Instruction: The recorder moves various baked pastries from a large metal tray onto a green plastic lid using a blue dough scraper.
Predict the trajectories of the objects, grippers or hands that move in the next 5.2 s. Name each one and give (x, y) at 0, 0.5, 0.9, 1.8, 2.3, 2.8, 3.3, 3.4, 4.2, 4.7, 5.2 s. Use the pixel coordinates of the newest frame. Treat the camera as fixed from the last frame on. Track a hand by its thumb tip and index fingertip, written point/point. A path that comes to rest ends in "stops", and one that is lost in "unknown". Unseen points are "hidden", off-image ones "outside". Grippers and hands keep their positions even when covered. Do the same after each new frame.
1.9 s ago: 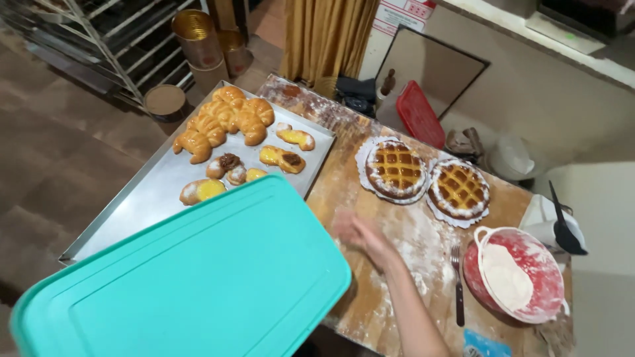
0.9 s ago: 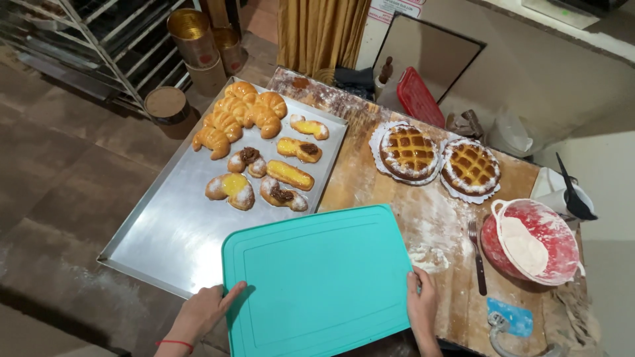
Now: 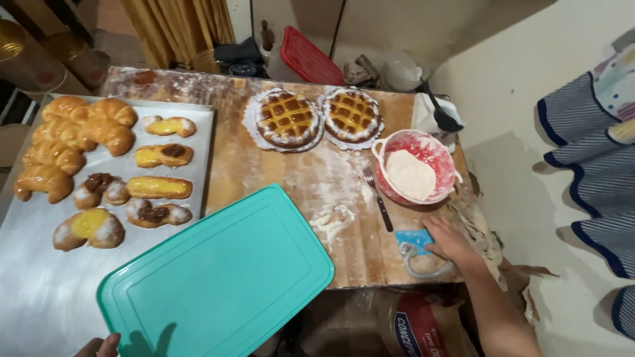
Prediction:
blue dough scraper: (414, 241) (442, 224) (454, 230) (499, 248) (502, 248) (508, 245) (509, 250) (504, 250) (512, 235) (511, 248) (510, 249)
left hand: (129, 329)/(125, 333) (154, 312)/(153, 320) (373, 244)/(375, 237) (438, 223)/(438, 230) (437, 241)/(436, 244) (449, 244)/(438, 239) (449, 221)/(445, 227) (447, 219)/(445, 226) (447, 253)/(443, 251) (447, 233)/(439, 233) (446, 225)/(444, 228)
right hand: (427, 247)/(424, 221) (434, 236)/(441, 228) (437, 244)/(440, 236) (460, 233)/(451, 244) (467, 233)/(456, 238) (465, 233)/(457, 245) (470, 239)/(461, 248) (467, 239)/(461, 252) (482, 225)/(471, 234) (471, 238)/(463, 243) (469, 236)/(464, 248)

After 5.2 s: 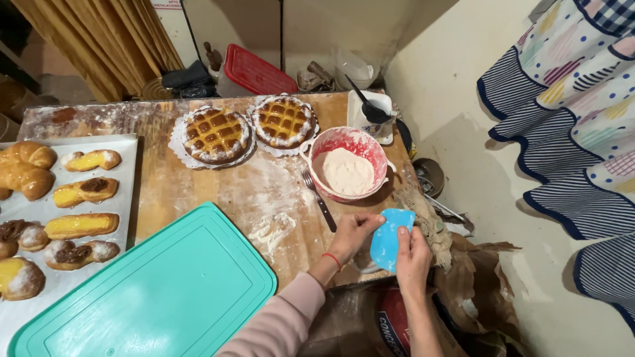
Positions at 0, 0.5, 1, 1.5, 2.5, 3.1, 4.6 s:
blue dough scraper: (391, 239) (390, 234) (380, 248) (386, 246) (392, 230) (386, 243) (387, 243)
left hand: (381, 220)/(382, 223) (386, 242)/(383, 241) (391, 219)/(388, 217) (386, 216)/(385, 215) (391, 250)/(385, 242) (394, 212)/(393, 208) (381, 213)/(381, 211)

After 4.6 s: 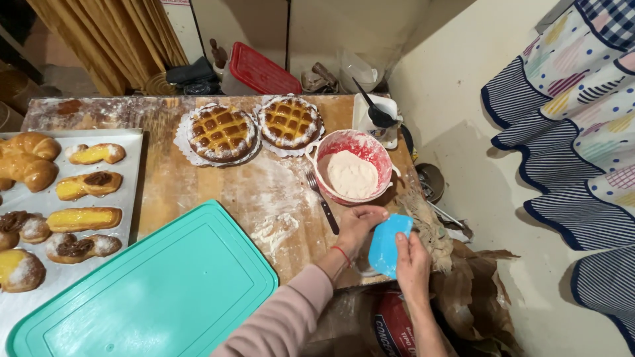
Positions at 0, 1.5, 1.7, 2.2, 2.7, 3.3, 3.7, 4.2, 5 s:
blue dough scraper: (389, 245) (395, 248) (397, 246) (398, 241) (400, 228) (398, 240) (418, 232) (402, 245) (396, 237)
left hand: (385, 215)/(384, 213) (385, 220)/(385, 224) (387, 226)/(387, 228) (392, 246)/(389, 253) (398, 262)/(397, 260) (389, 229)/(388, 228) (362, 244)/(365, 242) (366, 214)/(380, 229) (360, 265)/(373, 225)
right hand: (401, 234)/(398, 246) (405, 235)/(401, 245) (409, 234)/(406, 248) (411, 229)/(405, 242) (416, 222)/(406, 232) (411, 230)/(402, 237) (432, 225)/(427, 238) (417, 237)/(413, 244) (397, 230)/(396, 233)

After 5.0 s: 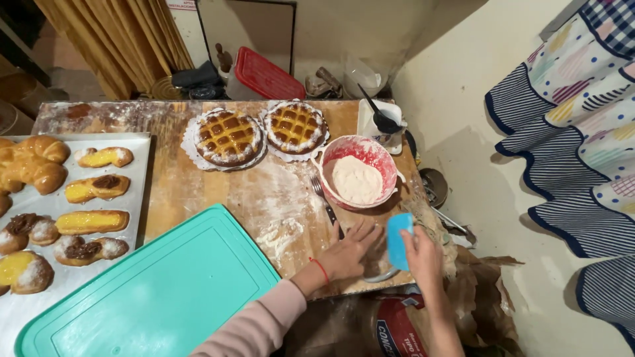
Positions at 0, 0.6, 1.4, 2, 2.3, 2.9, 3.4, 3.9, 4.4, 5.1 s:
blue dough scraper: (400, 241) (398, 243) (323, 254) (279, 207) (200, 145) (160, 129) (158, 133) (152, 132) (147, 133) (114, 130)
left hand: (363, 269)/(377, 230) (378, 248)/(363, 231) (300, 251)/(306, 262) (25, 352)/(10, 344) outside outside outside outside outside outside
right hand: (401, 234)/(400, 238) (404, 235)/(405, 240) (344, 251)/(337, 242) (290, 204)/(294, 185) (209, 147)/(211, 132) (153, 117)/(159, 109) (151, 121)/(155, 113) (148, 117)/(154, 110) (143, 120)/(146, 110) (103, 115)/(104, 104)

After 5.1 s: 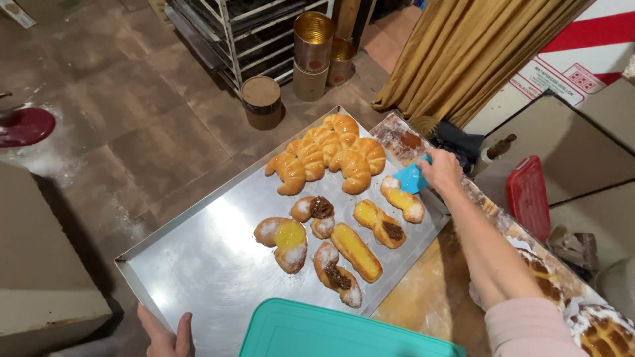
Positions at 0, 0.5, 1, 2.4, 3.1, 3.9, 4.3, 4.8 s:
blue dough scraper: (412, 178) (409, 171) (416, 177) (408, 184) (425, 217) (311, 351) (313, 353) (326, 345)
small custard pastry with sugared ends: (402, 199) (402, 199) (402, 199) (395, 196) (411, 218) (296, 325) (296, 326) (305, 327)
left hand: (184, 314)/(142, 295) (184, 311)/(139, 295) (187, 310)/(144, 293) (188, 308)/(145, 296) (187, 312)/(145, 298) outside/(232, 341) (242, 355)/(241, 329) (246, 355)/(245, 333)
right hand: (420, 163)/(426, 154) (409, 159)/(411, 153) (419, 167)/(427, 163) (405, 181)/(409, 180) (432, 210)/(431, 210) (314, 347)/(319, 336) (316, 350)/(325, 341) (336, 349)/(345, 339)

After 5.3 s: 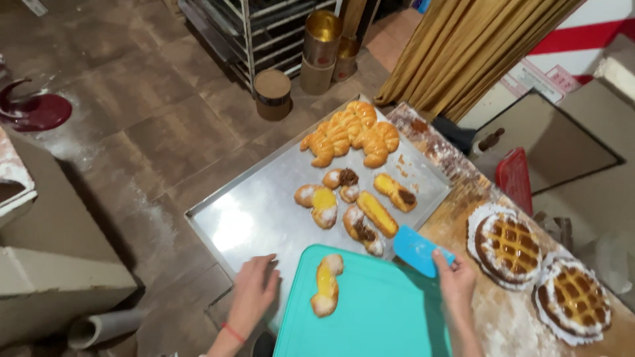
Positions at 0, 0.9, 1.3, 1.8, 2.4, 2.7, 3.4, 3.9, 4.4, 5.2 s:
blue dough scraper: (420, 251) (418, 150) (410, 141) (405, 163) (404, 163) (399, 153) (399, 152) (398, 111) (382, 118) (366, 131)
left hand: (278, 274)/(276, 259) (292, 148)/(290, 150) (290, 149)/(286, 150) stops
right hand: (438, 253)/(440, 249) (428, 140)/(433, 141) (410, 132)/(411, 133) (415, 156)/(418, 155) (419, 157)/(419, 156) (404, 141)/(405, 142) (406, 143)/(405, 141) (409, 111)/(402, 103) (395, 118)/(386, 116) (379, 129)/(370, 129)

